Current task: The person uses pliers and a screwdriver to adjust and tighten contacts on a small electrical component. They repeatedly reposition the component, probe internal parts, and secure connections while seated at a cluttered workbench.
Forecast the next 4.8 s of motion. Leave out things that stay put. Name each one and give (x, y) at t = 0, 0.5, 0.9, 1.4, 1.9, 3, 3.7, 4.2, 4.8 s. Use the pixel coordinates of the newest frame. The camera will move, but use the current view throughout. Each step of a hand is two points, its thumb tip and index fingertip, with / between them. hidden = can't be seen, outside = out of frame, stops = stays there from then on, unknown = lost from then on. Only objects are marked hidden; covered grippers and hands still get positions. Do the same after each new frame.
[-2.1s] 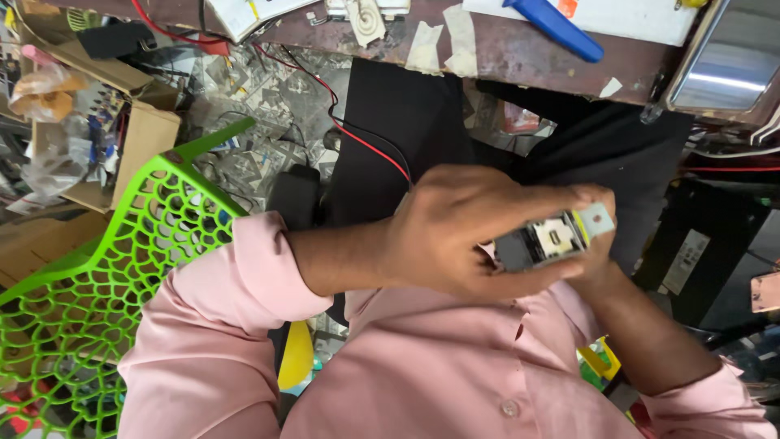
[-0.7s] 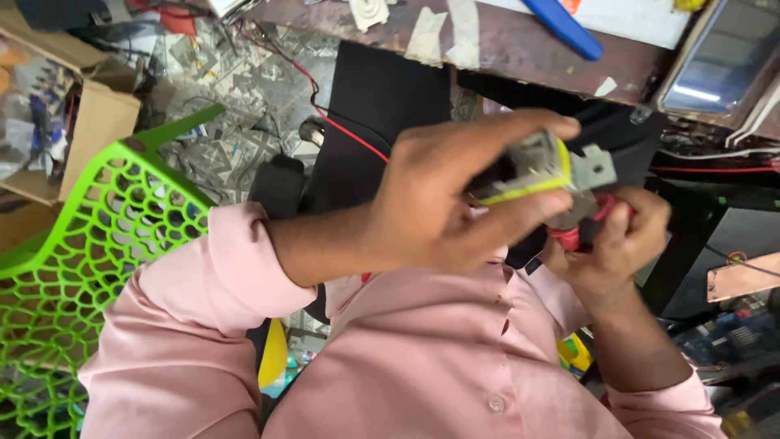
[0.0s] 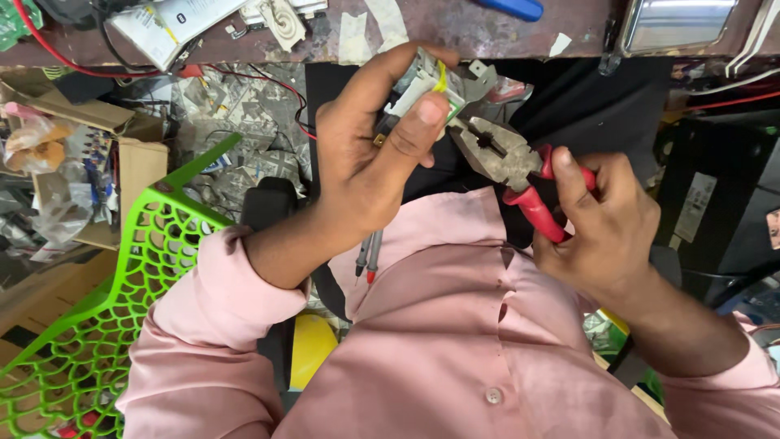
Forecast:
small metal electrical component with yellow band: (433, 91) (467, 86) (499, 92) (534, 86) (569, 82) (450, 128) (454, 115) (426, 152) (402, 131)
red-handled pliers: (522, 174) (532, 192) (549, 182) (565, 189) (589, 185) (536, 188) outside hidden hidden
left hand: (434, 103)/(444, 72) (459, 105)/(471, 63) (489, 112)/(498, 73) (521, 111)/(527, 67) (560, 104)/(555, 62) (410, 120)/(472, 120) (444, 125)/(469, 91) (403, 126)/(448, 143) (386, 116)/(432, 138)
right hand: (545, 212)/(556, 145) (560, 266)/(534, 208) (581, 248)/(586, 159) (600, 282)/(559, 205) (636, 286)/(585, 221) (558, 263)/(540, 187) (746, 142)/outside unknown

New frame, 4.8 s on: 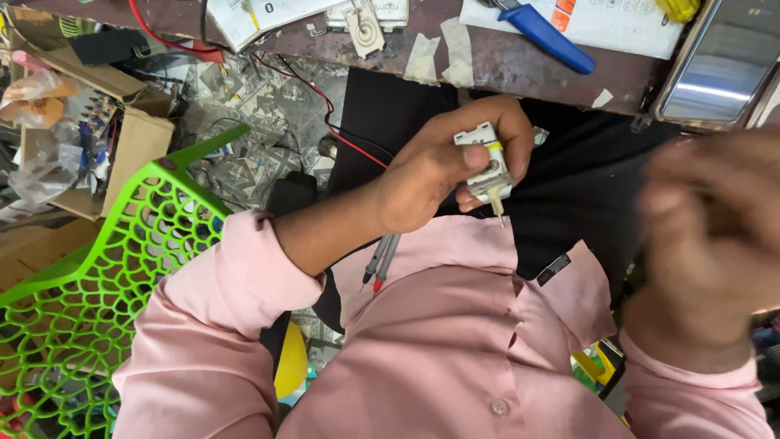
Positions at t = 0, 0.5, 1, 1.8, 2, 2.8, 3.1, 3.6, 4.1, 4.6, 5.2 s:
small metal electrical component with yellow band: (486, 165) (489, 147) (512, 131) (508, 127) (502, 134) (513, 161) (513, 167) (513, 158) (521, 162) (520, 171) (511, 182)
yellow-handled screwdriver: (679, 9) (679, 9) (679, 9) (689, 11) (662, 50) (557, 198) (611, 206) (529, 191) (531, 188) (531, 201) (529, 202)
blue-handled wire cutters: (536, 29) (536, 29) (536, 29) (536, 29) (546, 21) (592, 51) stops
left hand: (485, 150)/(505, 174) (488, 132)/(508, 159) (504, 95)/(527, 119) (526, 186)/(527, 114) (543, 192)/(531, 125) (546, 233)/(531, 166) (558, 236)/(541, 158) (561, 207)/(539, 145) (568, 209)/(538, 155) (562, 220)/(560, 132) (564, 226)/(529, 177)
right hand: (600, 208)/(660, 163) (494, 181)/(538, 160) (513, 160)/(582, 125) outside/(723, 2) outside/(702, 2) (568, 195)/(578, 176) (556, 208)/(560, 183) (564, 194)/(556, 172) (576, 186)/(562, 172) (578, 207)/(565, 188) (570, 203)/(556, 187)

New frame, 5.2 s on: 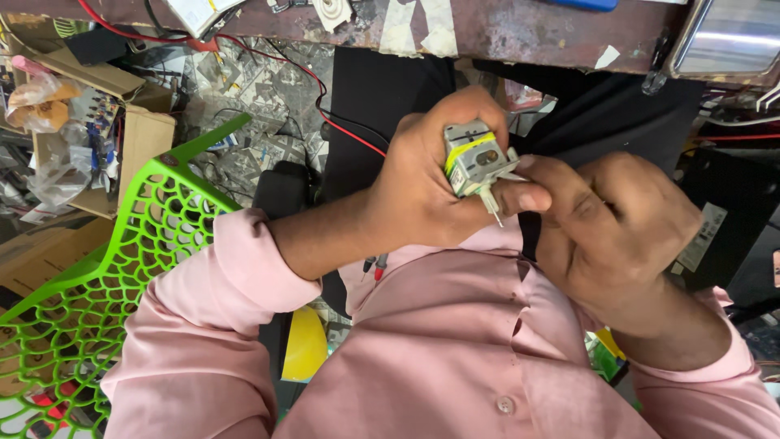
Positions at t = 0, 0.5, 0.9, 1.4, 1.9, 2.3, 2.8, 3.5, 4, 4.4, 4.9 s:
small metal electrical component with yellow band: (475, 159) (464, 154) (465, 154) (481, 154) (477, 152) (470, 156) (461, 156) (472, 173) (492, 174) (493, 170) (477, 151)
yellow-handled screwdriver: (514, 178) (499, 182) (503, 185) (589, 180) (506, 175) (499, 177) (496, 175) (578, 176) (609, 171) (607, 171) (511, 172)
left hand: (538, 206)/(495, 151) (522, 208)/(479, 155) (523, 211)/(476, 156) (537, 204)/(501, 150) (537, 198)/(496, 157) (532, 203)/(491, 158) (523, 201)/(481, 153) (529, 220)/(488, 167) (549, 219)/(504, 170) (553, 212)/(505, 166) (534, 220)/(491, 151)
right hand: (548, 179)/(527, 161) (541, 174)/(516, 157) (545, 175)/(523, 162) (567, 172)/(534, 165) (541, 174)/(523, 159) (533, 172)/(519, 162) (510, 159)/(514, 152) (556, 179)/(528, 166) (589, 182)/(542, 167) (582, 178)/(544, 161) (517, 169)/(526, 154)

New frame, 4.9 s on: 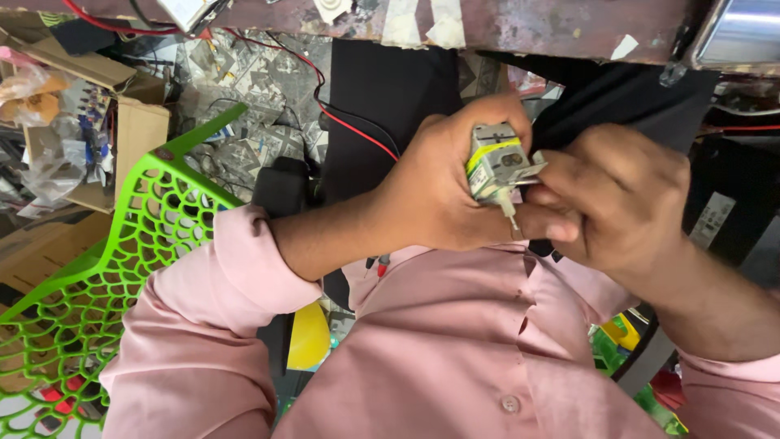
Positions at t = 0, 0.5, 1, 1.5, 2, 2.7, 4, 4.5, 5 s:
small metal electrical component with yellow band: (498, 163) (490, 177) (487, 183) (496, 188) (482, 181) (507, 187) (507, 130) (517, 139) (505, 149)
yellow-handled screwdriver: (531, 182) hidden hidden hidden (537, 199) (545, 196) (537, 194) (569, 146) (524, 210)
left hand: (558, 235)/(513, 164) (538, 215)/(505, 169) (506, 211)/(493, 177) (518, 218)/(507, 174) (482, 142)/(493, 181) (504, 143)/(522, 157) (485, 117)/(510, 121) (515, 149)/(513, 123) (512, 125)/(503, 123)
right hand: (537, 178)/(548, 165) (533, 187)/(534, 170) (524, 202)/(533, 183) (551, 200)/(547, 191) (536, 192)/(546, 179) (556, 187)/(568, 181) (494, 165)/(534, 154) (532, 162)/(509, 187) (526, 170)/(529, 155)

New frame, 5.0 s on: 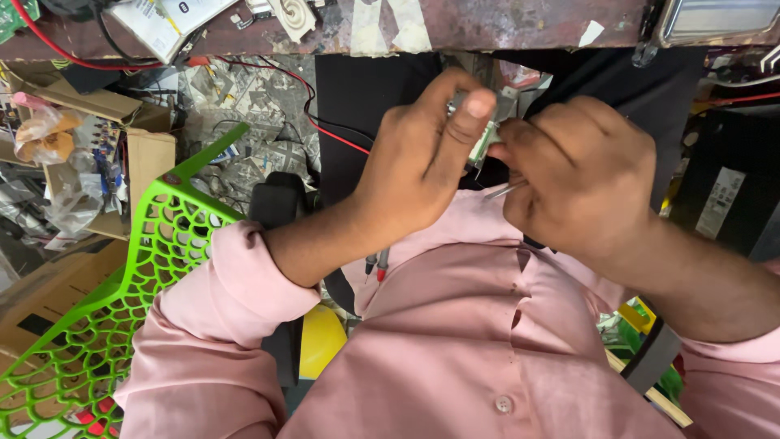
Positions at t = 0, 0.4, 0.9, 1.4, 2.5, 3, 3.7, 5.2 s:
small metal electrical component with yellow band: (481, 128) (475, 124) (483, 127) (489, 114) (518, 132) (515, 135) (513, 139) (517, 89)
yellow-handled screwdriver: (508, 189) (498, 181) (523, 154) (548, 126) (607, 142) (552, 147) (552, 150) (555, 99)
left hand: (482, 103)/(480, 104) (471, 82)/(476, 110) (476, 92)/(478, 113) (485, 110)/(483, 101) (518, 142)/(536, 97) (529, 181)/(529, 115) (541, 164)/(523, 113) (551, 116)/(509, 75)
right hand: (507, 149)/(507, 133) (492, 146)/(504, 135) (503, 148)/(515, 150) (521, 133)/(511, 176) (588, 148)/(588, 126) (556, 141)/(567, 134) (551, 153)/(583, 95) (563, 97)/(556, 49)

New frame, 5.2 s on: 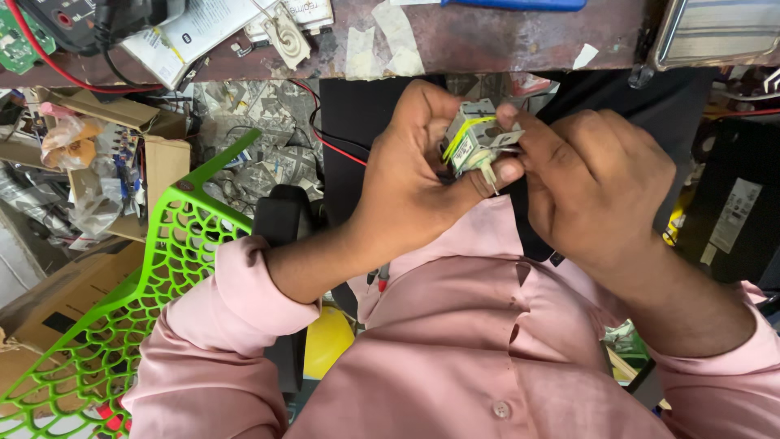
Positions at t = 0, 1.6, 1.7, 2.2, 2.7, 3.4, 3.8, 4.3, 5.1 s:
small metal electrical component with yellow band: (478, 139) (504, 172) (509, 176) (477, 180) (431, 187) (504, 180) (523, 200) (546, 233) (533, 212)
yellow-handled screwdriver: (513, 150) (584, 185) (582, 186) (550, 164) (567, 128) (605, 46) stops
left hand: (511, 166)/(470, 125) (493, 222)/(496, 149) (490, 215)/(500, 149) (473, 163)/(483, 158) (415, 149)/(444, 160) (462, 178)/(487, 145) (508, 230)/(505, 159) (518, 272)/(525, 242) (513, 244)/(519, 216)
right hand: (524, 146)/(509, 107) (580, 185)/(556, 148) (576, 186)/(553, 152) (554, 185)/(556, 131) unknown

